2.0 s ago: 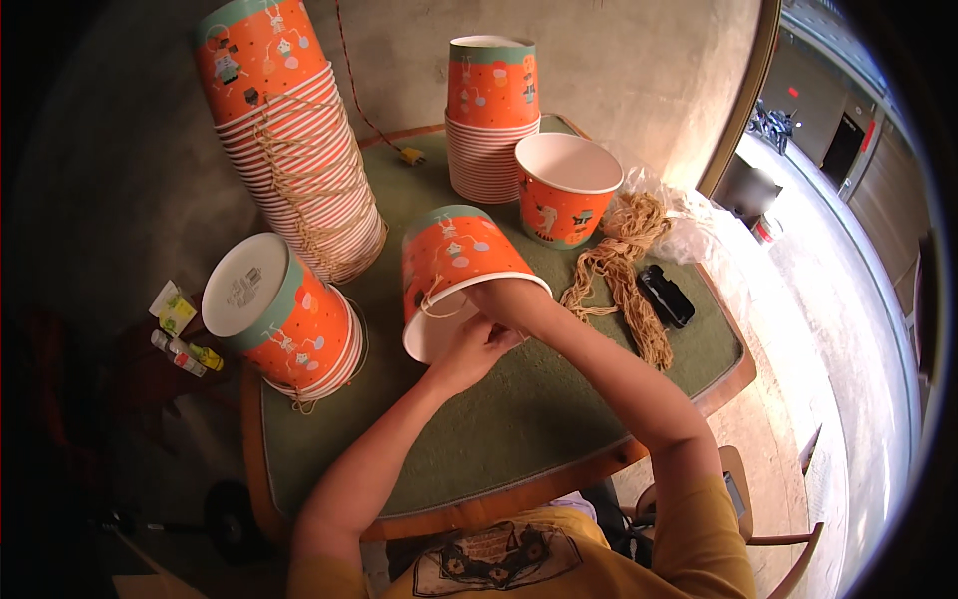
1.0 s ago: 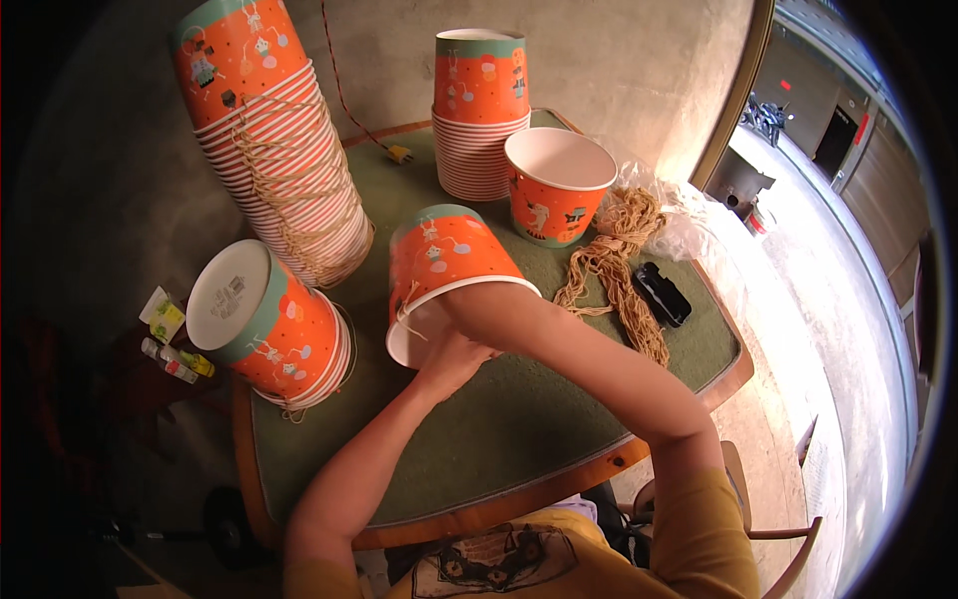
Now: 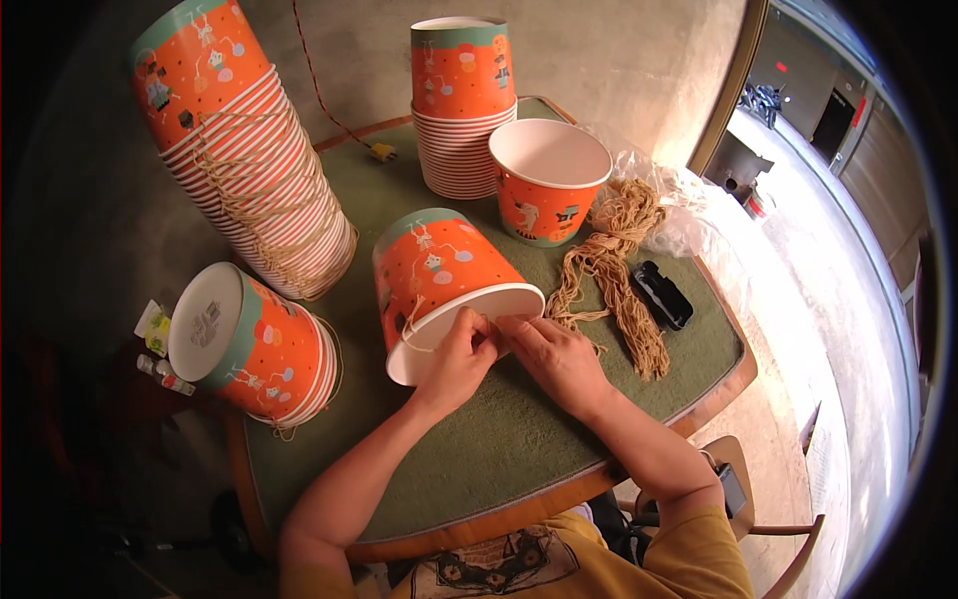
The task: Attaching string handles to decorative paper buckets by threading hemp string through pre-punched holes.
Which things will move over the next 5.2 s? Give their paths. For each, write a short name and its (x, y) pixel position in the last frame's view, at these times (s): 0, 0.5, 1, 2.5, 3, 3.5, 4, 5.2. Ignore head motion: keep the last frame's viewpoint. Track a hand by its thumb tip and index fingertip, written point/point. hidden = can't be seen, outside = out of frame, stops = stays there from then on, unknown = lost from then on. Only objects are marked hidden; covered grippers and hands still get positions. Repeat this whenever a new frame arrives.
orange paper bucket: (449, 291) (449, 289) (454, 288) stops
hemp string handle: (421, 347) (422, 347) (430, 341) (439, 334) (431, 336) stops
left hand: (494, 340)/(486, 333) (497, 342)/(486, 333) (501, 336)/(496, 327) (516, 343)/(519, 338) (516, 340)/(512, 336) (502, 342)/(503, 332) (500, 339)/(497, 333) (503, 350)/(504, 338)
right hand: (517, 347)/(507, 324) (511, 346)/(508, 329) (519, 346)/(511, 322) (513, 329)/(512, 306) (532, 340)/(525, 319) (531, 353)/(522, 331) (526, 352)/(524, 340) (533, 357)/(519, 348)

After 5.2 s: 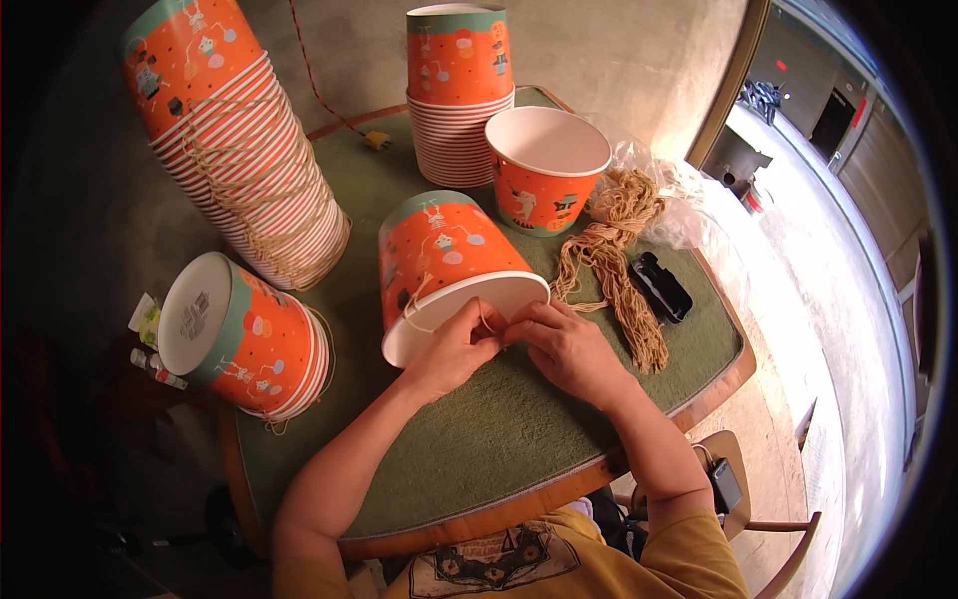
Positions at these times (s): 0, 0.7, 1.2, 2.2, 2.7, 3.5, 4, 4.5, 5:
left hand: (499, 341)/(500, 329) (502, 344)/(500, 329) (491, 337)/(492, 326) (495, 338)/(489, 329) (478, 327)/(473, 319) (485, 318)/(483, 324) (486, 329)/(480, 324) (491, 350)/(490, 336) (487, 344)/(484, 332)
right hand: (530, 348)/(515, 339) (531, 346)/(518, 338) (520, 341)/(517, 323) (518, 345)/(519, 331) (514, 353)/(517, 338) (516, 361)/(515, 349) (518, 356)/(512, 341) (512, 353)/(511, 339) (510, 355)/(503, 329)

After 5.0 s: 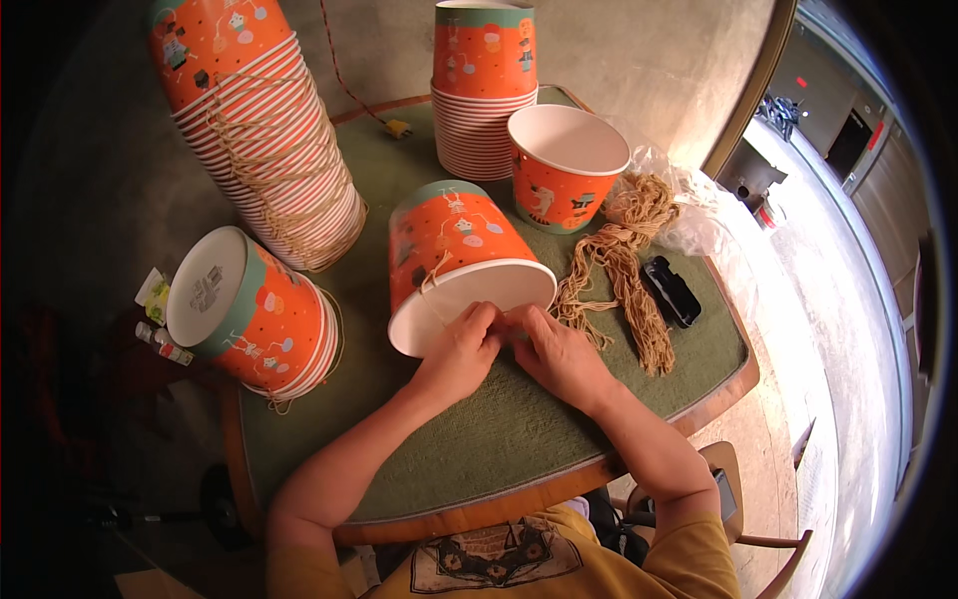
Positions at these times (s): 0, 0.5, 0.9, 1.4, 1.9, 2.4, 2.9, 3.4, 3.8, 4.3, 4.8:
hemp string handle: (442, 317) (442, 315) (446, 310) (450, 306) (457, 307) (463, 305) (479, 298) (481, 297) (475, 298) (451, 302) (455, 303)
left hand: (497, 336)/(495, 324) (488, 335)/(494, 323) (488, 342)/(501, 325) (490, 339)/(500, 328) (489, 324)/(494, 317) (490, 326)/(491, 317) (493, 335)/(498, 319) (493, 336)/(497, 326) (490, 331)/(487, 326) (484, 326)/(474, 324) (483, 324)/(476, 329)
right hand: (519, 348)/(514, 322) (510, 355)/(508, 328) (510, 353)/(509, 334) (520, 349)/(520, 336) (514, 342)/(522, 331) (511, 340)/(512, 328) stops

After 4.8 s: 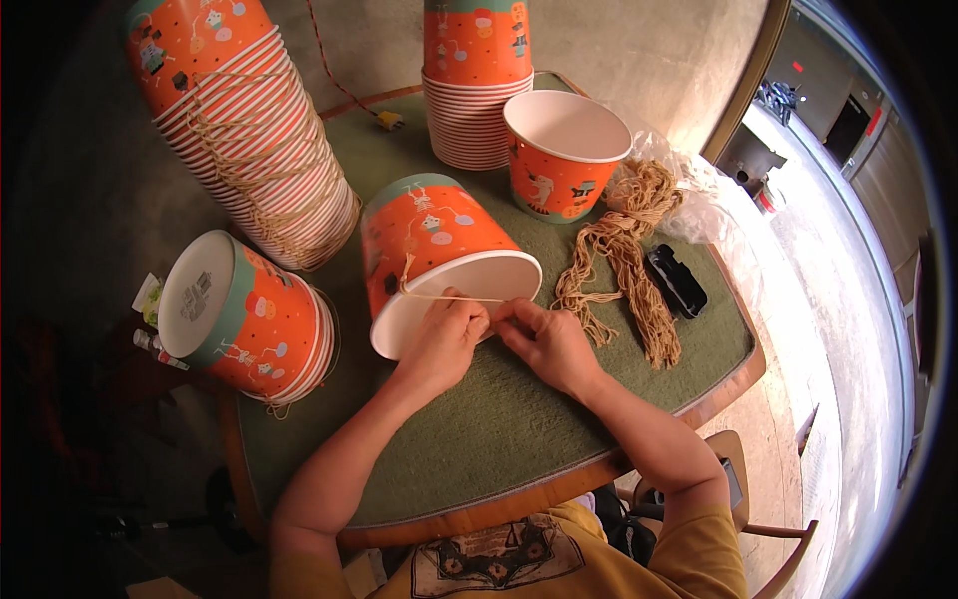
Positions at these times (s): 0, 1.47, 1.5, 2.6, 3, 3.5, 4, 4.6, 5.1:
hemp string handle: (452, 298) (469, 283) (468, 283) (459, 286) (451, 292) (447, 293) (449, 291) (448, 293) (436, 299)
left hand: (482, 319)/(475, 325) (486, 333)/(480, 322) (486, 332)/(479, 322) (473, 333)/(471, 323) (470, 325)/(467, 314) (472, 327)/(474, 303) (479, 335)/(480, 312) (478, 326)/(476, 318) (471, 323)/(468, 315)

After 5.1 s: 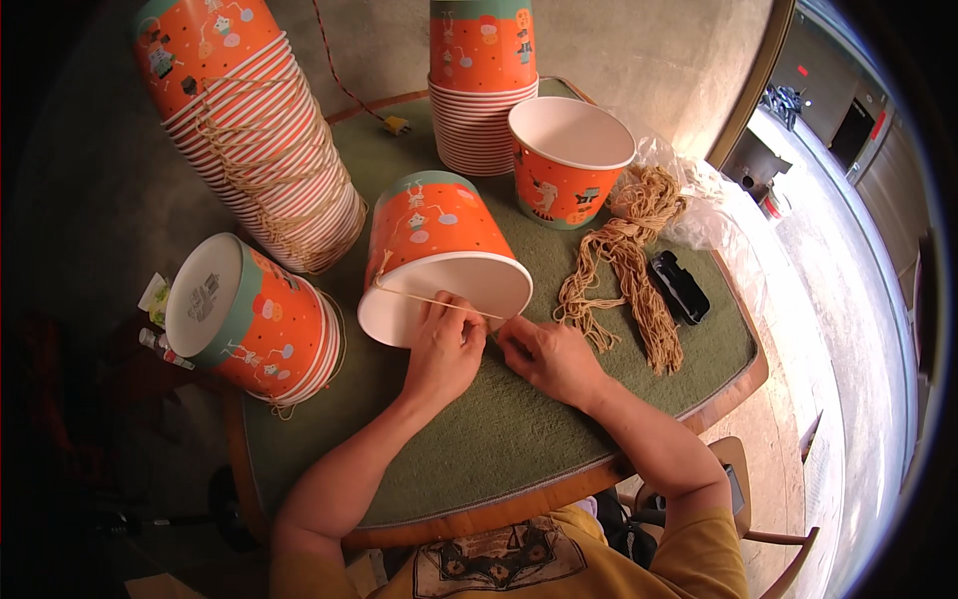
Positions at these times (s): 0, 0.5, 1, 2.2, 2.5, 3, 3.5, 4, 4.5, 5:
left hand: (475, 328)/(472, 320) (475, 325)/(470, 322) (475, 327)/(470, 323) (479, 330)/(475, 322) (480, 332)/(478, 321) (479, 330)/(475, 322) (476, 337)/(474, 325) (486, 337)/(486, 320) stops

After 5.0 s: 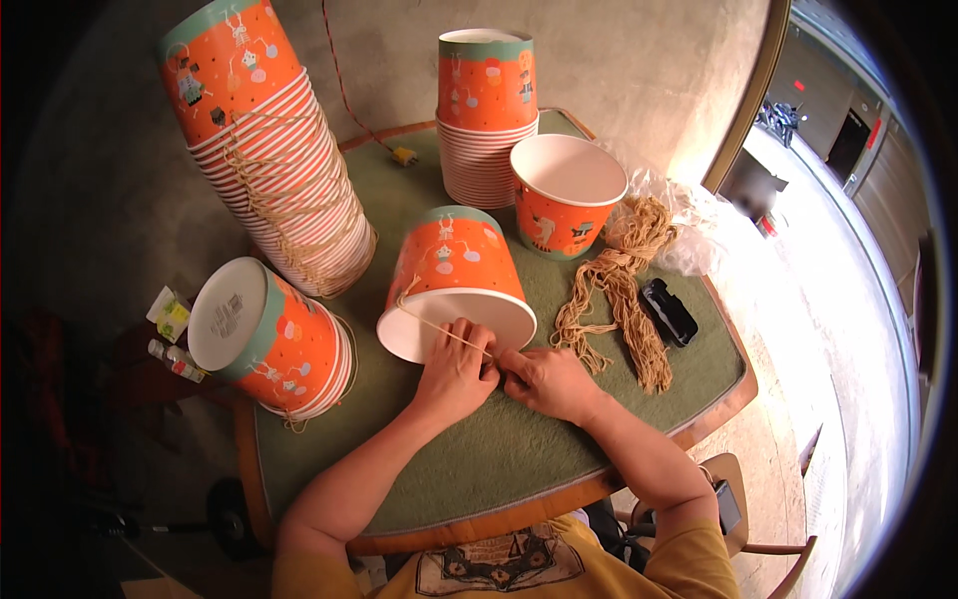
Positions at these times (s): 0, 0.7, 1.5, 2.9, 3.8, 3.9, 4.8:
orange paper bucket: (457, 285) (460, 284) (460, 291) (456, 330) (303, 263) (267, 260) (253, 310)
hemp string handle: (449, 334) (451, 336) (490, 312) (464, 269) hidden hidden (276, 408)
left hand: (489, 366)/(485, 344) (491, 371)/(494, 338) (474, 326)/(471, 315) (411, 294)/(414, 283) (188, 279)/(204, 262) (157, 288)/(180, 269) (186, 288)/(205, 277)
right hand: (513, 381)/(510, 366) (511, 380)/(506, 368) (531, 309)/(523, 296) (501, 268)/(500, 238) (394, 230)/(384, 211) (360, 220)/(351, 211) (310, 307)/(311, 288)

